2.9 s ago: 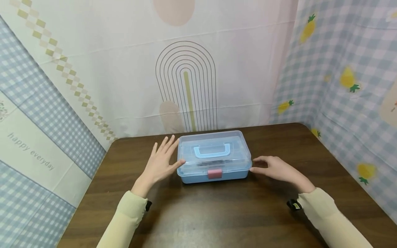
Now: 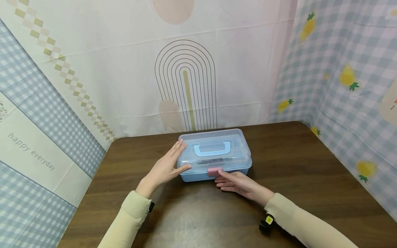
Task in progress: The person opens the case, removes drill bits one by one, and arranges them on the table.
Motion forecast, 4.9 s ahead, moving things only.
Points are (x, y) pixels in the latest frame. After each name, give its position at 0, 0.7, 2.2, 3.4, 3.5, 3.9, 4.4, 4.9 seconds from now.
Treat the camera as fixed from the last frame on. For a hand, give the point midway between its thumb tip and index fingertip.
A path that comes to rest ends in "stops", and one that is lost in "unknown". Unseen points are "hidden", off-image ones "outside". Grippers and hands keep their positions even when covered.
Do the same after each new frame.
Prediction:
right hand: (219, 174) (220, 173) (220, 171) (223, 181) (223, 182) (224, 187) (224, 187) (223, 184)

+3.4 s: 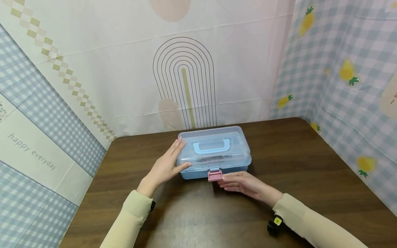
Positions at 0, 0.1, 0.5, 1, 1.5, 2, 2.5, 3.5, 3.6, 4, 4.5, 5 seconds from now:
right hand: (222, 179) (223, 180) (224, 184) (223, 185) (223, 182) (224, 180) (238, 177) (223, 178) (221, 178) (218, 183) stops

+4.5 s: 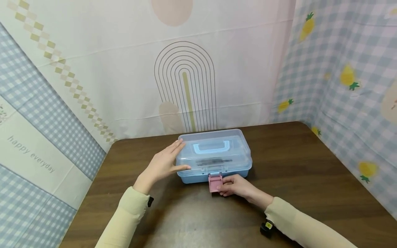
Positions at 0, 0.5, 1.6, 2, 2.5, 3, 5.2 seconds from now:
left hand: (189, 154) (187, 140) (186, 114) (185, 108) (182, 104) (179, 106) (182, 128)
right hand: (218, 188) (219, 189) (219, 190) (220, 191) (220, 192) (221, 191) (219, 198)

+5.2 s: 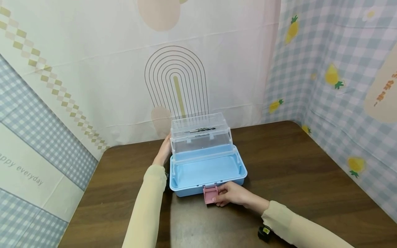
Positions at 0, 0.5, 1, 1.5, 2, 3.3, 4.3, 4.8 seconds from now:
left hand: (175, 132) (174, 135) (174, 138) (163, 137) (172, 161) (180, 177) (180, 177) unknown
right hand: (214, 200) (213, 205) (213, 207) (213, 206) (213, 207) (232, 201) (244, 115) unknown

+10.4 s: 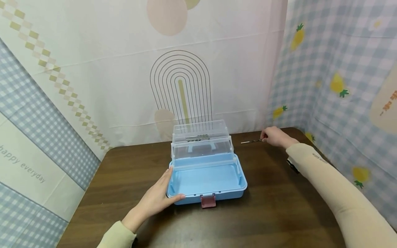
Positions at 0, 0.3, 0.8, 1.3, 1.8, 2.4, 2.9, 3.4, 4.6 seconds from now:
black and silver drill bit: (252, 142) (253, 146) (254, 148) stops
right hand: (263, 139) (263, 144) (264, 146) (265, 148) (265, 150) (265, 150) (264, 142) (265, 122) unknown

